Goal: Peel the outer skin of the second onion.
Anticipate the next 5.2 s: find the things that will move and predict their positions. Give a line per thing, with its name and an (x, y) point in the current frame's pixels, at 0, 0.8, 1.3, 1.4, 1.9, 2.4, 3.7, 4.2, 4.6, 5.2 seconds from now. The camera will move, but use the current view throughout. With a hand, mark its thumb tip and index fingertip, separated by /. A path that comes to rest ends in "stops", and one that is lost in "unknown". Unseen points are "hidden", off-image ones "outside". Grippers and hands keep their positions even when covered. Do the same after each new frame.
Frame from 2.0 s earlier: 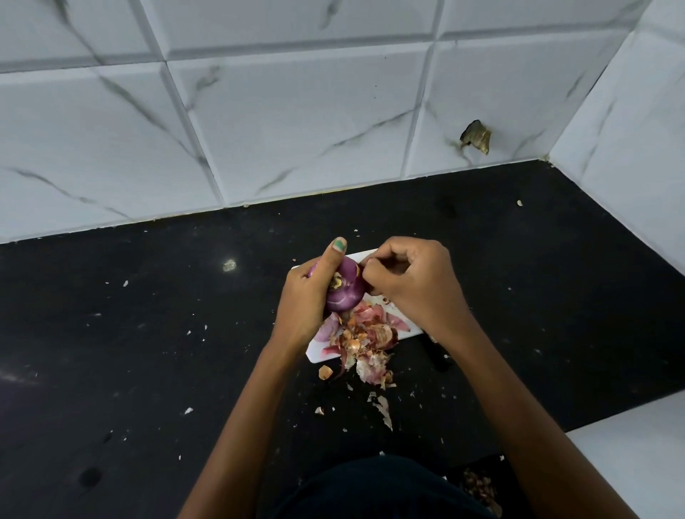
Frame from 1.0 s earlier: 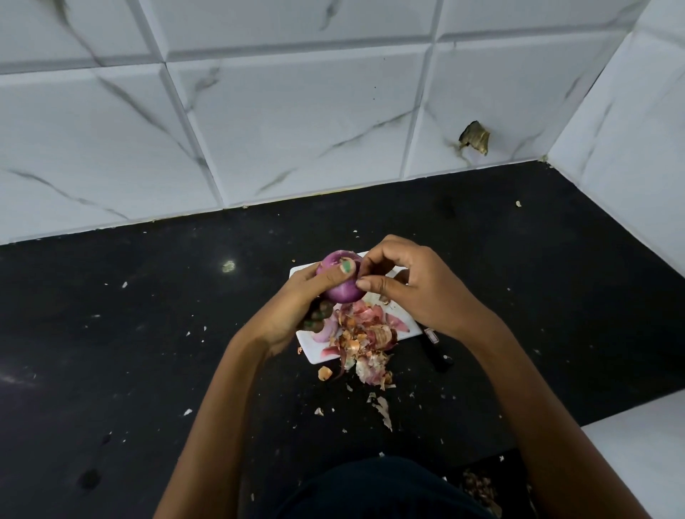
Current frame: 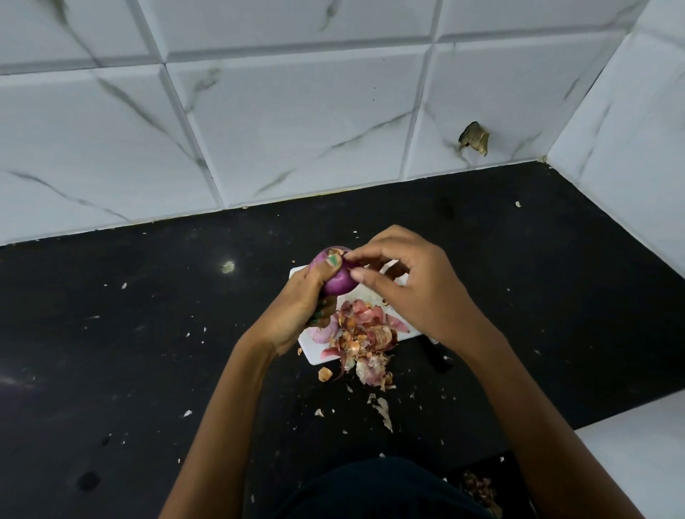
left hand: (340, 250)/(357, 274) (344, 257)/(360, 280) (340, 243)/(356, 283) (338, 246)/(355, 281) (341, 270)/(353, 271) (316, 251)/(348, 271) (330, 245)/(353, 257) (330, 248)/(351, 251) (341, 250)/(352, 251) (328, 251)/(341, 251)
right hand: (357, 266)/(346, 252) (348, 277)/(347, 275) (357, 268)/(353, 269) (365, 259)/(361, 264) (382, 273)/(374, 290) (376, 269)/(377, 281) (370, 262)/(366, 254) (368, 259)/(363, 258) (372, 253)/(370, 256) (362, 261)/(359, 252)

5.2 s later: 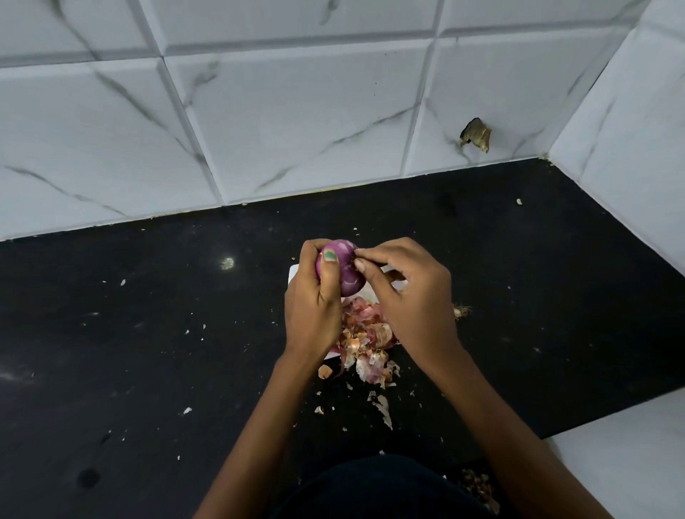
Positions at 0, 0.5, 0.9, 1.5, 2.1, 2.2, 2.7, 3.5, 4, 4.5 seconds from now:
left hand: (328, 248)/(342, 249) (342, 254)/(339, 247) (343, 250)/(345, 246) (343, 250)/(345, 248) (342, 255)/(345, 251) (337, 256)/(341, 250) (330, 256)/(333, 250) (336, 259)/(336, 247) (320, 259)/(324, 249) (344, 254)/(329, 243)
right hand: (363, 259)/(360, 249) (362, 256)/(365, 260) (380, 250)/(375, 248) (362, 254)/(361, 255) (367, 255)/(363, 259) (372, 252)/(366, 257) (354, 263)/(354, 260) (361, 259)/(355, 262) (351, 258)/(351, 252) (365, 252)/(361, 255)

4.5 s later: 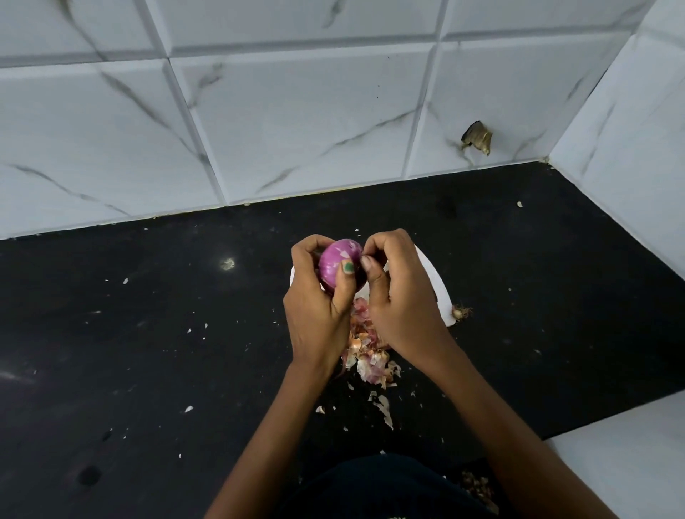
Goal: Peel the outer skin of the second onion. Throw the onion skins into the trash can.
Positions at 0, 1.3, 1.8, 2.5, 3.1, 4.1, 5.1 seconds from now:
dark purple onion: (341, 264) (342, 267) (331, 273) (358, 280) (366, 278) (368, 285) (368, 285)
large pile of onion skins: (367, 346) (367, 346) (367, 346) (367, 346) (367, 346) (371, 336) (427, 354)
left hand: (348, 253)/(333, 242) (314, 245)/(339, 272) (305, 250)/(330, 258) (328, 264)/(362, 269) (318, 267)/(334, 261) (347, 299)/(359, 302) (399, 331)/(386, 304)
right hand: (369, 252)/(364, 255) (362, 285)/(357, 282) (360, 305)/(360, 315) (339, 306)/(350, 248) (352, 287)/(373, 263) (358, 347)/(350, 323) (461, 317)/(445, 301)

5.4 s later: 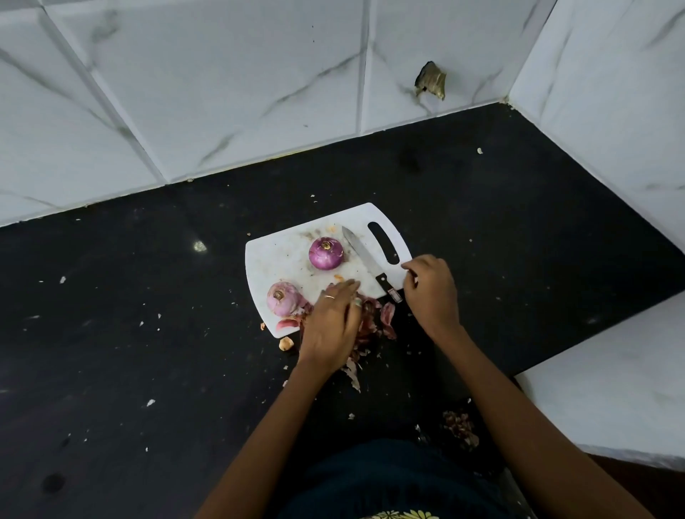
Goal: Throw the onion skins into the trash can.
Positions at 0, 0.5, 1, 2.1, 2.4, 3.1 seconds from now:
large pile of onion skins: (367, 324) (346, 339) (350, 329) (350, 298) (446, 326) (580, 456)
left hand: (355, 299)/(356, 279) (337, 301)/(337, 281) (343, 316)/(343, 295) (302, 279)/(346, 264) (405, 298)/(460, 292) (585, 419)/(611, 431)
right hand: (413, 273)/(406, 265) (345, 307)/(334, 292) (352, 317)/(352, 297) (362, 293)/(347, 278) (469, 326)/(451, 302) (609, 460)/(601, 438)

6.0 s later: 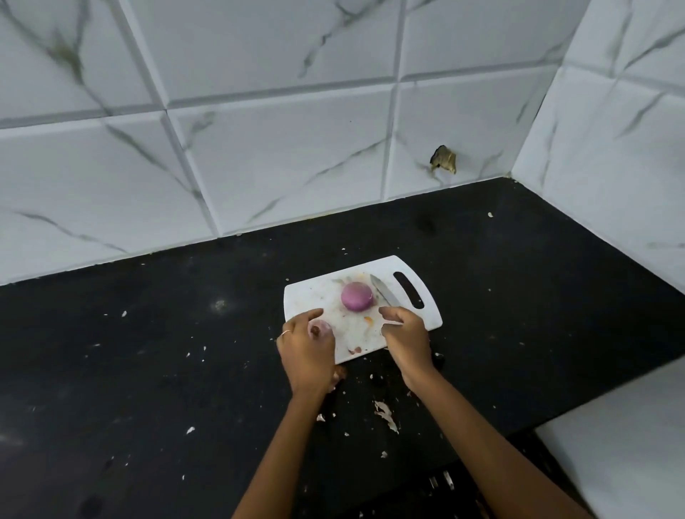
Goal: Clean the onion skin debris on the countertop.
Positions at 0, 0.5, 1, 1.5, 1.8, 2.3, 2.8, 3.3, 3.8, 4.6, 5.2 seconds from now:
small bunch of onion skin scraps: (336, 378) (336, 378) (336, 378) (336, 378) (336, 378) (330, 370) (338, 384) (346, 400) (372, 393) (349, 389) (361, 405)

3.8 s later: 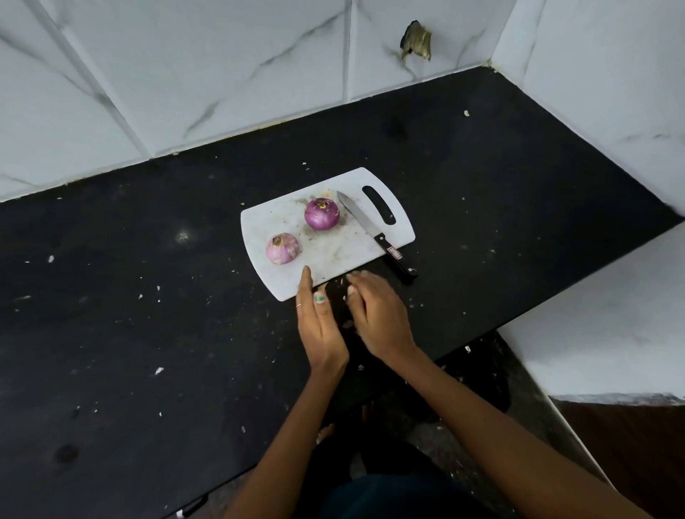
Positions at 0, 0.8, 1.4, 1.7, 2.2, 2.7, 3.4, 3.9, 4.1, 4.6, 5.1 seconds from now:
small bunch of onion skin scraps: (345, 316) (320, 314) (334, 327) (358, 318) (361, 321) (337, 310) (374, 285) (401, 265) (403, 265) (402, 262) (377, 271)
left hand: (316, 289)/(304, 265) (294, 308)/(282, 285) (303, 305)/(301, 280) (317, 306)/(314, 281) (321, 281)/(328, 260) (311, 283)/(327, 266) (307, 280)/(322, 265) (324, 301)/(327, 287) (334, 300)/(337, 289) (311, 297)/(315, 288) (289, 264)/(316, 256)
right hand: (355, 285)/(353, 274) (327, 305)/(319, 285) (330, 298)/(339, 273) (381, 287)/(371, 276) (385, 291)/(382, 273) (335, 307)/(341, 297) (342, 266)/(353, 287) (390, 253)/(395, 275) (391, 256)/(396, 276) (388, 253)/(394, 275) (358, 266)/(371, 282)

